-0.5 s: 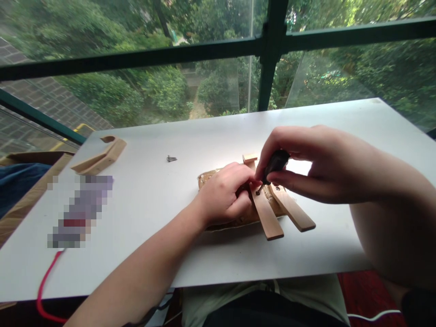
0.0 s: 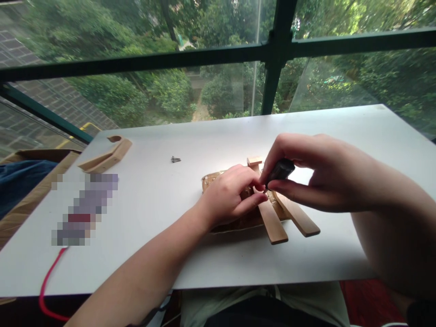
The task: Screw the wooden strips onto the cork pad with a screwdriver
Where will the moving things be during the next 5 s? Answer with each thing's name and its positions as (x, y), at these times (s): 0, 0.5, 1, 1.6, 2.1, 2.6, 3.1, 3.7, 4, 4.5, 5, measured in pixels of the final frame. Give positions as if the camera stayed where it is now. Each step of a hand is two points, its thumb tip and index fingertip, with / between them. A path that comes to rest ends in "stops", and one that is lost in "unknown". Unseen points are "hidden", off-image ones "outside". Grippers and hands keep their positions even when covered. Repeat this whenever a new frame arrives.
small black screwdriver: (277, 174) (270, 179) (271, 183) (278, 170) (283, 162) (277, 173) (280, 172) (281, 173) (277, 175) (273, 175) (272, 172)
left hand: (267, 197)/(261, 190) (264, 196)/(263, 193) (264, 197)/(262, 196) (278, 184)/(266, 162) (298, 178)/(282, 164) (281, 170)/(284, 161) (283, 165)/(285, 162) (284, 169)/(285, 163) (272, 166)/(283, 168) (255, 165)/(284, 166) (252, 165)/(284, 165)
right hand: (278, 186)/(271, 179) (286, 191)/(256, 175) (295, 189)/(265, 177) (283, 170)/(293, 170) (272, 171)/(295, 167) (293, 175)/(285, 175) (284, 185)/(284, 172) (283, 184)/(289, 175) (290, 182)/(289, 183) (288, 182)/(281, 182) (283, 182)/(278, 176)

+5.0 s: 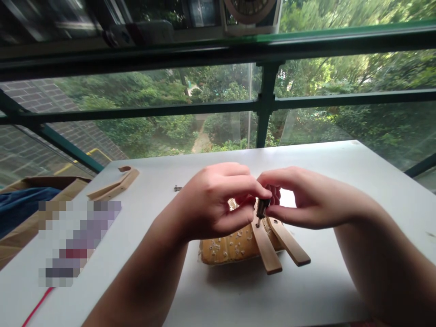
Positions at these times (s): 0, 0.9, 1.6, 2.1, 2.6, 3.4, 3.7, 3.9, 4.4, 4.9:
small black screwdriver: (262, 206) (264, 207) (263, 202) (264, 201) (267, 200) (269, 200) (266, 197) stops
left hand: (246, 201)/(270, 202) (256, 203)/(267, 202) (258, 206)/(268, 198) (264, 205)/(259, 201) (266, 205)/(264, 197) (264, 204)/(268, 197) (269, 200)/(265, 196) (269, 201)/(270, 197) (271, 202)/(264, 192) (267, 197)/(267, 195)
right hand: (272, 214)/(268, 209) (270, 215)/(263, 216) (267, 217)/(267, 219) (262, 219)/(264, 215) (266, 219)/(261, 214) (266, 219)/(269, 218) (261, 219)/(268, 216) (266, 222)/(269, 219) (264, 219)/(275, 218) (257, 221)/(274, 216)

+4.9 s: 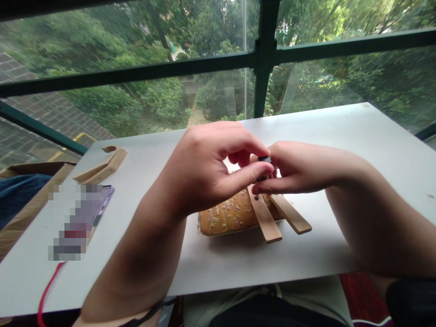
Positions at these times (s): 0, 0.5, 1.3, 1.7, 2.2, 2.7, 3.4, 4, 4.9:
small black screwdriver: (264, 166) (263, 171) (260, 174) (262, 172) (264, 170) (263, 169) (268, 170) (269, 168) (269, 174)
left hand: (266, 164)/(265, 162) (258, 164)/(272, 161) (264, 167)/(269, 163) (255, 172)/(277, 172) (265, 179)/(265, 163) (268, 178)/(267, 154) (276, 195)/(265, 177) (277, 200)/(267, 178) (273, 199)/(265, 186)
right hand: (255, 192)/(273, 187) (267, 187)/(270, 192) (262, 194)/(273, 192) (264, 192)/(269, 188) (272, 192)/(262, 181) (290, 177)/(268, 177) (278, 174)/(268, 173) (261, 176)/(277, 175) (273, 179)/(275, 180)

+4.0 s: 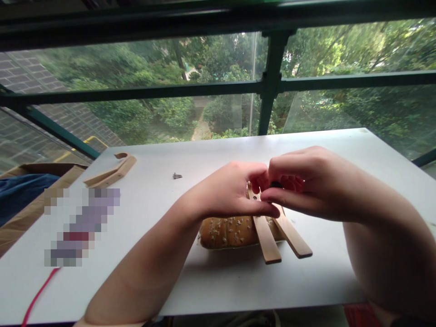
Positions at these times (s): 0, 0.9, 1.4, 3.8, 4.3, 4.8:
small black screwdriver: (274, 187) (274, 193) (272, 193) hidden hidden (273, 198)
left hand: (281, 218)/(271, 196) (276, 216)/(268, 203) (272, 212)/(268, 204) (261, 225)/(257, 215) (252, 228)/(254, 223) (252, 222)/(258, 226)
right hand: (266, 194)/(281, 194) (278, 198)/(279, 199) (280, 199)/(270, 195) unknown

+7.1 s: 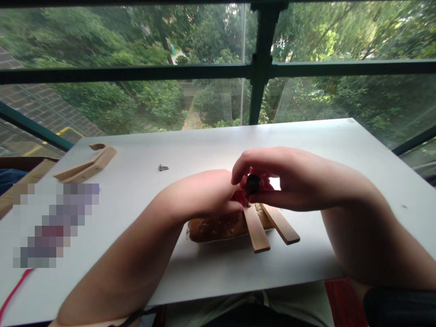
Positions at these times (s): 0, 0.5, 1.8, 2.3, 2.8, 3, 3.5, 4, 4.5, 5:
small black screwdriver: (253, 184) (258, 186) (252, 182) (261, 188) (264, 198) (258, 194) (254, 174) (256, 172) (257, 172) (257, 176)
right hand: (259, 198)/(241, 189) (272, 198)/(246, 201) (269, 193)/(243, 189) (266, 203)/(249, 196) (275, 202)/(250, 209) (272, 198)/(248, 204) (266, 176)/(248, 173) (257, 172)/(249, 167) (248, 175)/(261, 171) (250, 180)/(242, 179)

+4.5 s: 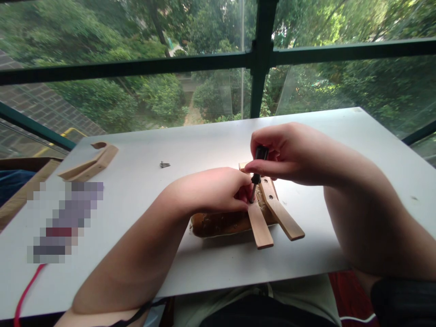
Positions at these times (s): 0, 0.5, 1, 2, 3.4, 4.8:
small black screwdriver: (259, 165) (259, 169) (258, 173) (260, 172) (256, 169) (261, 178)
left hand: (246, 206)/(248, 204) (244, 206)/(249, 203) (245, 207)/(250, 204) (247, 207)/(247, 202) (259, 173)/(251, 166) (266, 173)/(267, 172)
right hand: (249, 169)/(263, 164) (251, 174)/(243, 173) (273, 178)/(251, 177) (259, 175)/(262, 176) (253, 188)/(261, 186) (259, 198)/(254, 201)

